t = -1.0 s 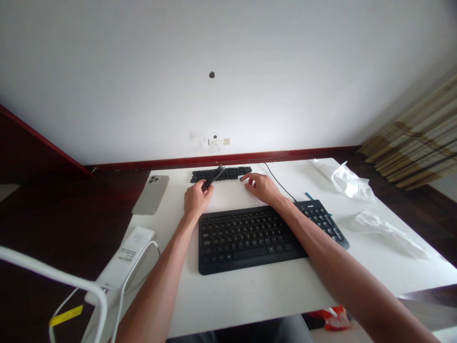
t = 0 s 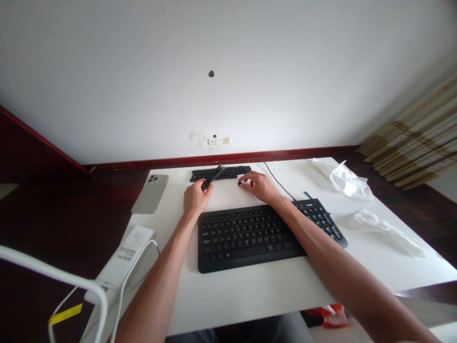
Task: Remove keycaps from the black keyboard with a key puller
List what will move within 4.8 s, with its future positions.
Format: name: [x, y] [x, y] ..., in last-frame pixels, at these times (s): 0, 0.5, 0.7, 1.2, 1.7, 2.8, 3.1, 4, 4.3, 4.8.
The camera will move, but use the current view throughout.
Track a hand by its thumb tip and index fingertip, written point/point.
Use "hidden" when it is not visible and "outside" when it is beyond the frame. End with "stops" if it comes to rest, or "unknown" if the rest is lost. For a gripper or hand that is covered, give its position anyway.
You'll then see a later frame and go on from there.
black key puller: [212, 177] [212, 177] [212, 177] [212, 177] [213, 178] [213, 177] [213, 177] [213, 178] [213, 177] [229, 186]
left hand: [209, 185]/[209, 190] [209, 185]/[209, 190] [209, 185]/[209, 190] [209, 185]/[209, 189] [209, 185]/[209, 189] [210, 185]/[209, 190] [210, 185]/[209, 190] [209, 185]/[209, 190] [209, 185]/[209, 190] [223, 191]/[222, 187]
right hand: [242, 184]/[239, 182] [246, 182]/[243, 183] [247, 180]/[245, 182] [246, 184]/[244, 183] [251, 184]/[243, 183] [248, 185]/[242, 183] [248, 185]/[241, 179] [248, 185]/[241, 179] [248, 184]/[241, 179] [232, 191]/[227, 178]

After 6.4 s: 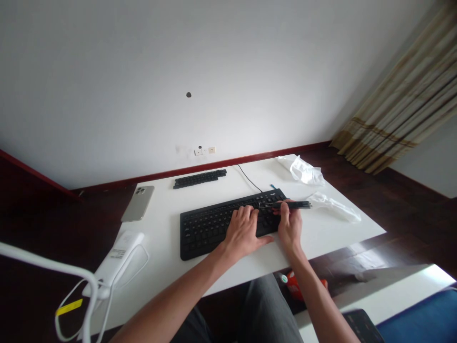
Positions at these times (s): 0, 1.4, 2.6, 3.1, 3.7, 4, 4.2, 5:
black key puller: [291, 206] [279, 204] [262, 195] [265, 197] [268, 198] [271, 196] [272, 194] [280, 194]
left hand: [272, 239]/[259, 213] [270, 230]/[259, 215] [265, 236]/[261, 213] stops
right hand: [285, 202]/[281, 203] [269, 206]/[267, 205] [252, 199]/[259, 210] [253, 199]/[258, 210] [255, 199]/[260, 211] [257, 197]/[262, 210] [258, 196]/[263, 208] [266, 193]/[269, 206]

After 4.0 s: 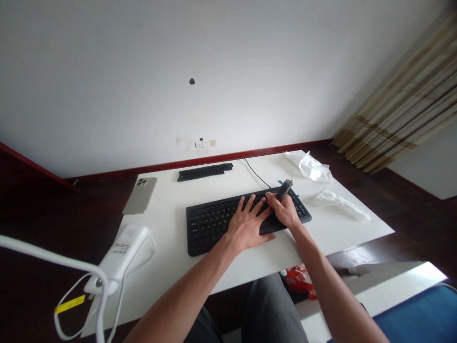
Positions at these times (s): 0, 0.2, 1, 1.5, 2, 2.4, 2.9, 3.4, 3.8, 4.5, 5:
black key puller: [282, 192] [284, 191] [293, 191] [296, 202] [298, 204] [294, 199] [283, 191] [291, 194] [292, 195] [291, 195] [299, 193]
right hand: [268, 193]/[272, 206] [269, 191]/[273, 205] [277, 190]/[280, 203] [277, 190]/[276, 198] [277, 193]/[275, 207] [274, 193]/[274, 208] [267, 191]/[272, 206] [272, 191]/[277, 207] [274, 191]/[278, 206] [273, 192]/[278, 207] [279, 189]/[281, 203]

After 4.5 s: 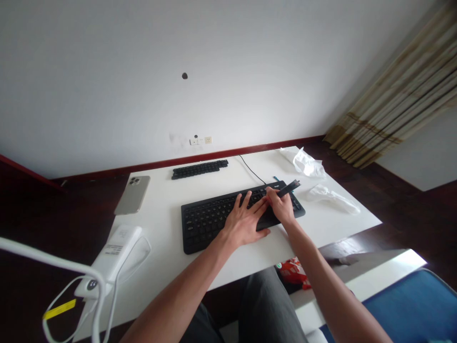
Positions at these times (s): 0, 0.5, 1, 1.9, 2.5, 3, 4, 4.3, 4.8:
black key puller: [286, 191] [293, 188] [292, 196] [284, 203] [288, 201] [291, 205] [278, 188] [279, 187] [275, 187]
right hand: [268, 188]/[273, 203] [274, 184]/[276, 199] [275, 184]/[271, 193] [271, 189]/[271, 201] [270, 191]/[266, 204] [274, 189]/[272, 201] [265, 188]/[266, 204] [264, 187]/[268, 203] [259, 187]/[268, 200]

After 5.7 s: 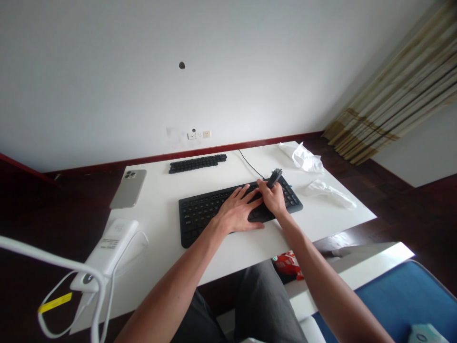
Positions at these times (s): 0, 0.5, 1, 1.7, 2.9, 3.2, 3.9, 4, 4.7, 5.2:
black key puller: [273, 180] [278, 179] [282, 179] [286, 183] [265, 193] [221, 163] [156, 165] [157, 165] [160, 164] [162, 164]
wide black keycap: hidden hidden hidden hidden hidden hidden [256, 193] [251, 187] [222, 168] [222, 167]
left hand: [263, 228]/[266, 200] [264, 230]/[266, 198] [265, 229]/[265, 195] [254, 202]/[258, 195] [253, 192]/[254, 185] [223, 169]/[222, 170] [166, 165]/[171, 170] [167, 165]/[173, 170] [170, 164]/[174, 172] [171, 165]/[175, 172]
right hand: [259, 179]/[264, 193] [262, 179]/[269, 193] [266, 177]/[270, 192] [269, 176]/[271, 191] [249, 193]/[246, 175] [257, 199]/[256, 194] [257, 196]/[254, 192] [255, 190]/[252, 185] [226, 167]/[221, 168] [229, 170]/[225, 167]

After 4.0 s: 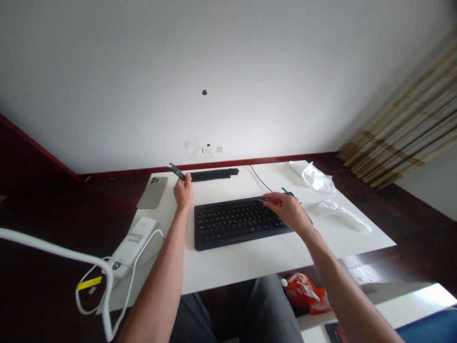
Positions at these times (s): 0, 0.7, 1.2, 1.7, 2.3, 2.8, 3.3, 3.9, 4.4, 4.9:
black key puller: [179, 173] [181, 173] [183, 173] [183, 174] [184, 173] [183, 173] [183, 174] [184, 174] [188, 174] [225, 186]
wide black keycap: [261, 199] [234, 180] [235, 180] [234, 177] [232, 176] [232, 176] [232, 175] [232, 175] [232, 175] hidden
left hand: [188, 174]/[191, 179] [190, 174]/[192, 181] [191, 174]/[192, 181] [192, 174]/[193, 181] [192, 174]/[193, 181] [192, 174]/[193, 182] [191, 174]/[193, 182] [191, 174]/[192, 181] [196, 174]/[195, 178] [218, 184]/[219, 180]
right hand: [265, 202]/[263, 198] [238, 180]/[234, 181] [241, 183]/[237, 180] [240, 183]/[236, 178] [240, 182]/[235, 176] [240, 182]/[235, 176] [240, 183]/[237, 179] [241, 183]/[238, 182] [241, 183]/[239, 184] [219, 186]/[222, 177]

